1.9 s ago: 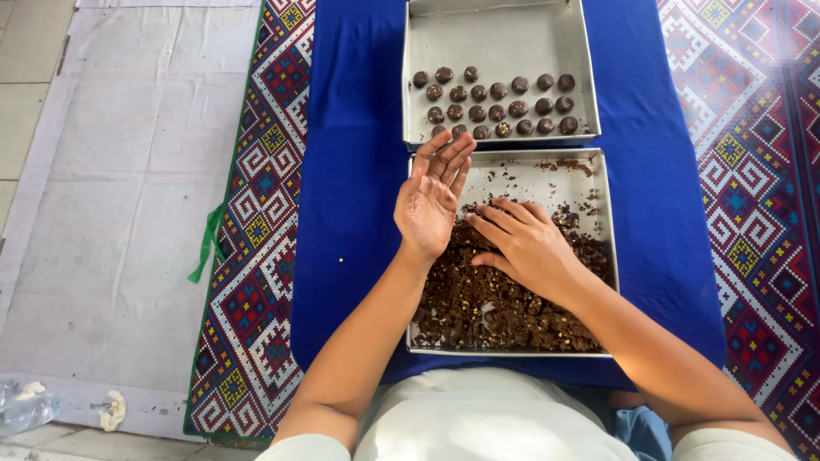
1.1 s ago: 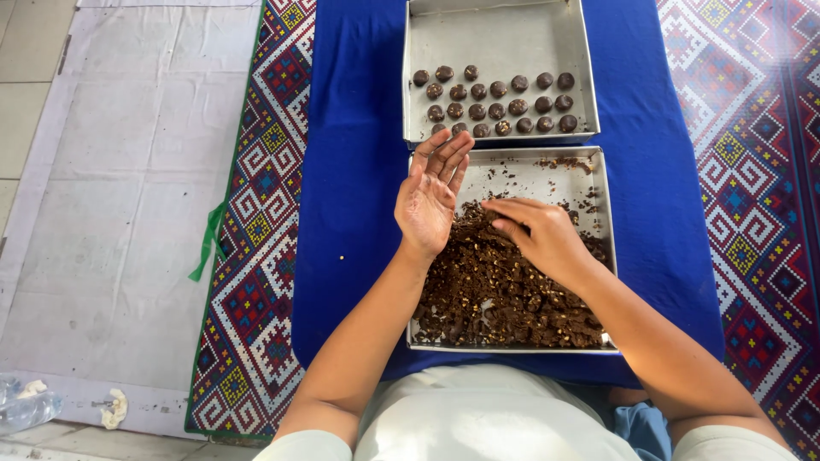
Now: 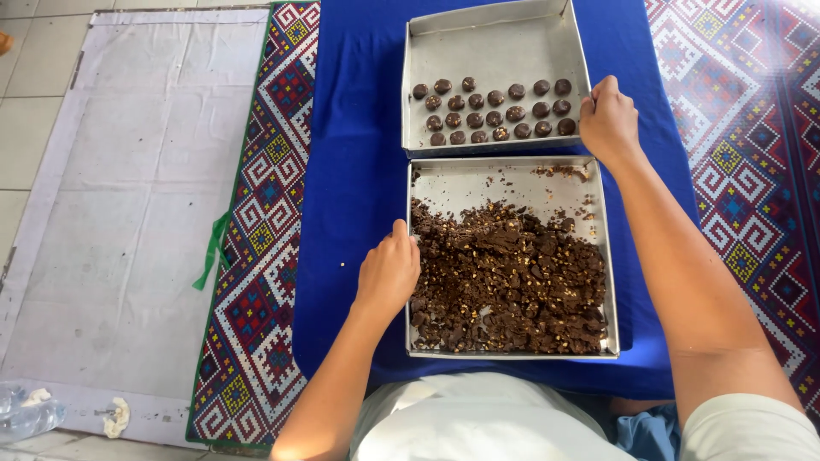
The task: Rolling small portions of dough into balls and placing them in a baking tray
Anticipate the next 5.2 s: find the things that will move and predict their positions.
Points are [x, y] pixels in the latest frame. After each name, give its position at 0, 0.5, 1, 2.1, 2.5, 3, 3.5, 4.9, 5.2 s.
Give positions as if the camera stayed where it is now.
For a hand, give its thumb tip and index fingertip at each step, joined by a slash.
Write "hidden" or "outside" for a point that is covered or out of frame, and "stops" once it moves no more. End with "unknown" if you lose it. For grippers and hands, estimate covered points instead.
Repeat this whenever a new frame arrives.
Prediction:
metal tray of crumbly chocolate dough: [511, 257] [463, 239] [413, 224] stops
metal baking tray of dough balls: [496, 78] [624, 52] [627, 209] [617, 223] stops
small chocolate dough ball: [468, 83] [581, 46] [588, 210] [582, 222] stops
left hand: [413, 239]/[408, 241] [361, 218]/[358, 211] [319, 206]/[318, 206] [447, 192]/[458, 167] [445, 196]/[458, 171] [441, 187]/[459, 168] [449, 197]/[467, 191] [436, 194]/[453, 190] [434, 195]/[452, 191]
right hand: [591, 98]/[596, 102] [749, 88]/[746, 70] [745, 250]/[746, 232] [494, 261]/[493, 228] [493, 250]/[497, 237] [469, 228]/[462, 215] [482, 222]/[471, 218] [469, 222]/[455, 214] [468, 225]/[454, 214]

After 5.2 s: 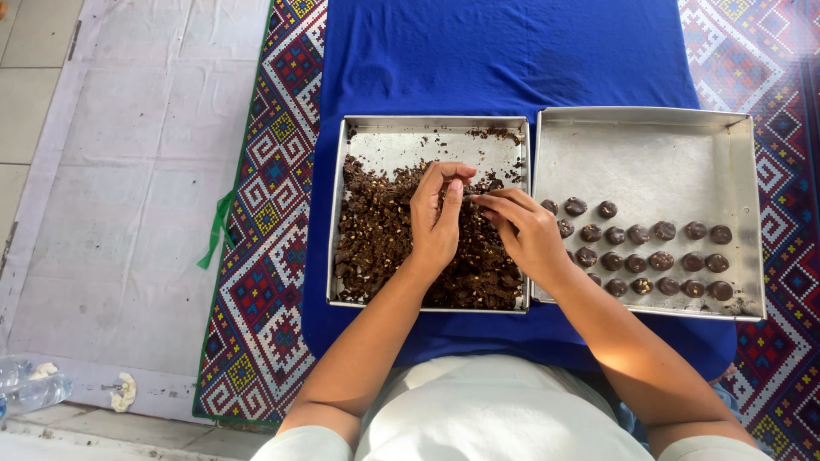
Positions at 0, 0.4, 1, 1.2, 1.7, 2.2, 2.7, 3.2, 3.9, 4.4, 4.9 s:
chocolate dough ball with nut flecks: hidden hidden hidden hidden hidden hidden [491, 232] [494, 227] [497, 214] [505, 201] [503, 207]
left hand: [454, 178]/[474, 175] [454, 179]/[473, 178] [452, 178]/[472, 177] [452, 177]/[472, 178] [456, 179]/[476, 179] [452, 178]/[472, 179] [450, 178]/[470, 178] [452, 180]/[472, 179] [452, 181]/[472, 181] [472, 191]/[487, 182] [508, 224]/[505, 190]
right hand: [486, 211]/[473, 200] [486, 213]/[477, 209] [485, 211]/[480, 206] [487, 212]/[480, 206] [485, 222]/[475, 218] [489, 255]/[486, 255] [491, 228]/[483, 233] [495, 221]/[483, 225] [498, 221]/[485, 204] [495, 224]/[492, 191] [501, 209]/[489, 201]

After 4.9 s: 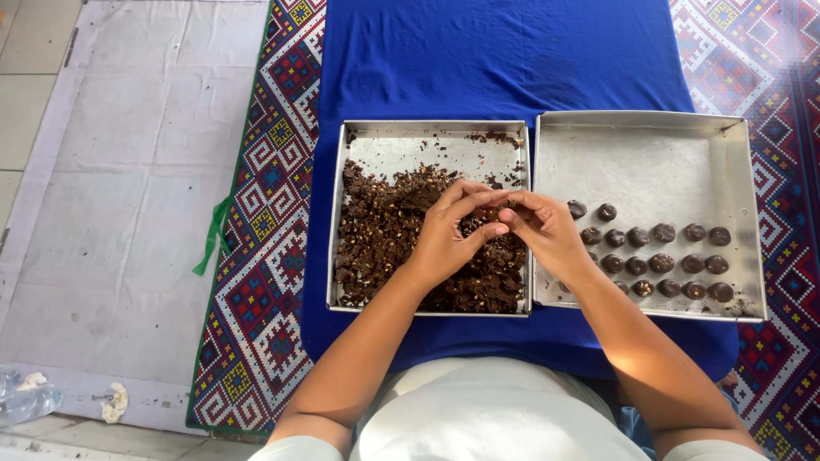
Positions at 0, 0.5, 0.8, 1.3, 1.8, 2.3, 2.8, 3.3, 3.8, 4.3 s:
chocolate dough ball with nut flecks: [501, 207] [503, 218] [492, 206] [495, 201] [492, 207] [498, 211] [480, 195] [493, 208] [431, 206] [424, 204]
left hand: [506, 224]/[503, 190] [509, 235]/[504, 209] [494, 209]/[488, 186] [493, 204]/[485, 194] [498, 207]/[490, 200] [501, 215]/[498, 201] [474, 188]/[479, 177] [496, 209]/[496, 193] [455, 182]/[441, 155] [441, 189]/[439, 170]
right hand: [499, 209]/[487, 201] [498, 212]/[491, 210] [500, 212]/[488, 195] [506, 207]/[495, 193] [495, 208]/[489, 198] [501, 206]/[497, 211] [504, 205]/[501, 198] [496, 212]/[493, 207] [497, 202]/[499, 184] [492, 209]/[490, 208]

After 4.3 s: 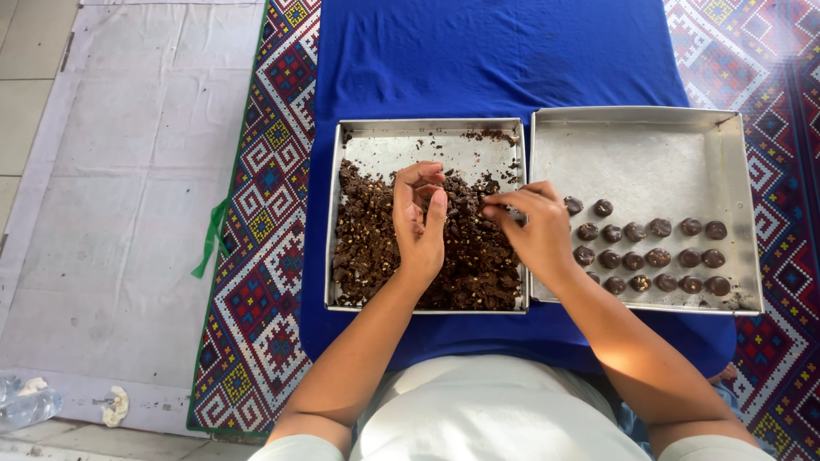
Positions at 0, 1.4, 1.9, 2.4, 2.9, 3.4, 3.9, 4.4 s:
chocolate dough ball with nut flecks: [424, 205] hidden hidden hidden [459, 208] [464, 214] stops
left hand: [440, 190]/[439, 171] [461, 161]/[517, 159] [464, 160]/[523, 158] [461, 171]/[530, 165] [439, 152]/[493, 138] [452, 163]/[496, 147] [441, 159]/[493, 145] [441, 160]/[493, 145]
right hand: [491, 209]/[489, 207] [435, 203]/[427, 131] [401, 305]/[371, 221] [424, 261]/[409, 175] [470, 213]/[465, 189] [464, 226]/[462, 199] [461, 231]/[456, 211] [456, 232]/[456, 213]

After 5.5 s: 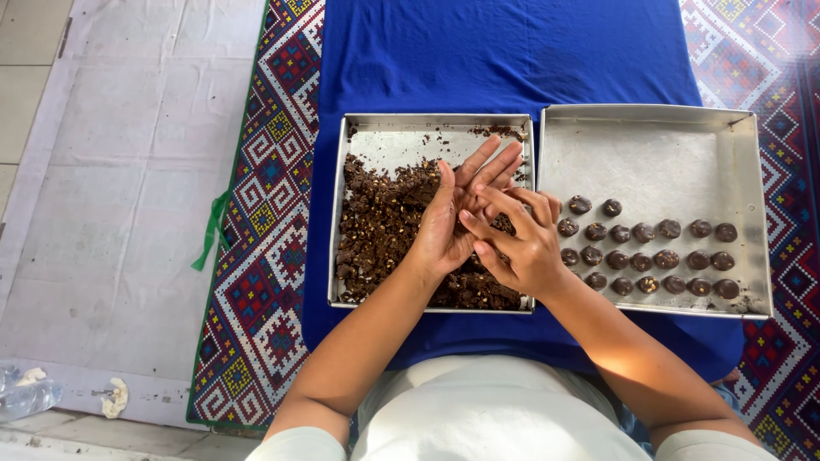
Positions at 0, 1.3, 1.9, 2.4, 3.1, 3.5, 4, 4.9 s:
chocolate dough ball with nut flecks: [463, 223] [460, 221] [460, 220] [460, 218] [467, 224] [490, 221] [642, 210] [630, 210]
left hand: [438, 161]/[495, 136] [424, 162]/[491, 135] [428, 161]/[490, 136] [428, 161]/[488, 133] [422, 161]/[494, 138] [439, 167]/[493, 139] [476, 178]/[499, 147] [488, 202]/[498, 157]
right hand: [479, 244]/[467, 229] [489, 256]/[462, 220] [477, 251]/[465, 223] [477, 262]/[452, 231] [487, 234]/[470, 200] [491, 229]/[488, 212] [640, 211]/[643, 202] [605, 214]/[595, 200]

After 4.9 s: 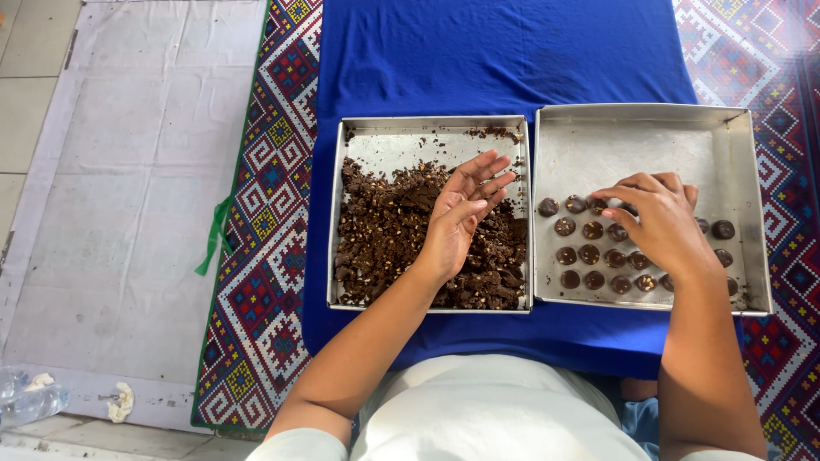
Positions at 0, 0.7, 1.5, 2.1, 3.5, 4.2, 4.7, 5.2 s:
rough lump of chocolate dough: hidden hidden hidden [429, 200] [491, 203] [498, 207] [471, 210] [466, 227]
left hand: [485, 203]/[494, 158] [484, 203]/[495, 159] [436, 192]/[441, 137] [387, 183]/[378, 161] [399, 184]/[407, 170] [399, 185]/[408, 171] [401, 184]/[410, 163] [433, 197]/[428, 192]
right hand: [605, 213]/[594, 200] [621, 208]/[620, 194] [473, 209]/[470, 183] [436, 206]/[426, 190] [510, 171]/[487, 199] [509, 168]/[486, 193] [474, 197]/[456, 188] [462, 165]/[442, 166]

